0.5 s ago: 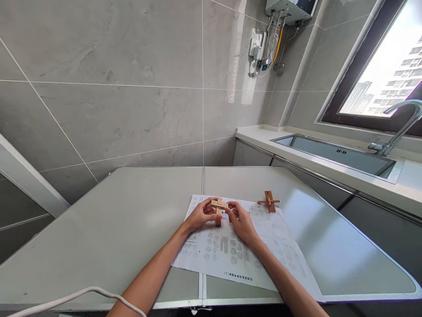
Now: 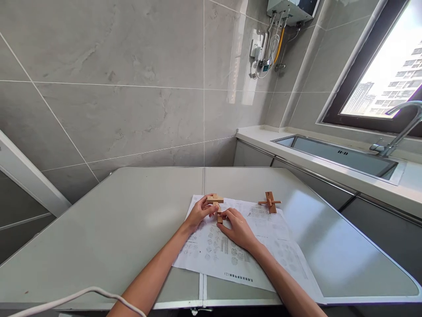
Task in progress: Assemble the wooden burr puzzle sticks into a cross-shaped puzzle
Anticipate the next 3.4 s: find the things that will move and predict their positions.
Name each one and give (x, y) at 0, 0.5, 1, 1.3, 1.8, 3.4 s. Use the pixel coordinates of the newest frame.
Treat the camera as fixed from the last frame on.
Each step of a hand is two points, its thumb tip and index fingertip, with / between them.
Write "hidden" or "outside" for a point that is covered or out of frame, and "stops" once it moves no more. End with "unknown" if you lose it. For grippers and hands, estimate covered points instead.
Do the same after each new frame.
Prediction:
partly assembled light wooden burr puzzle: (215, 203) (217, 202) (216, 200) (217, 201) (218, 202) (221, 211)
notched wooden puzzle stick: (220, 218) (224, 206) (229, 206) (228, 205) (224, 208) hidden
left hand: (218, 207)/(217, 196) (221, 209)/(217, 195) (221, 212)/(217, 194) (222, 212)/(218, 195) (223, 213)/(219, 195) (225, 222)/(226, 202)
right hand: (219, 224)/(220, 220) (226, 208)/(227, 210) (227, 210)/(226, 201) (227, 210)/(227, 202) (228, 208)/(223, 202) (228, 207)/(229, 220)

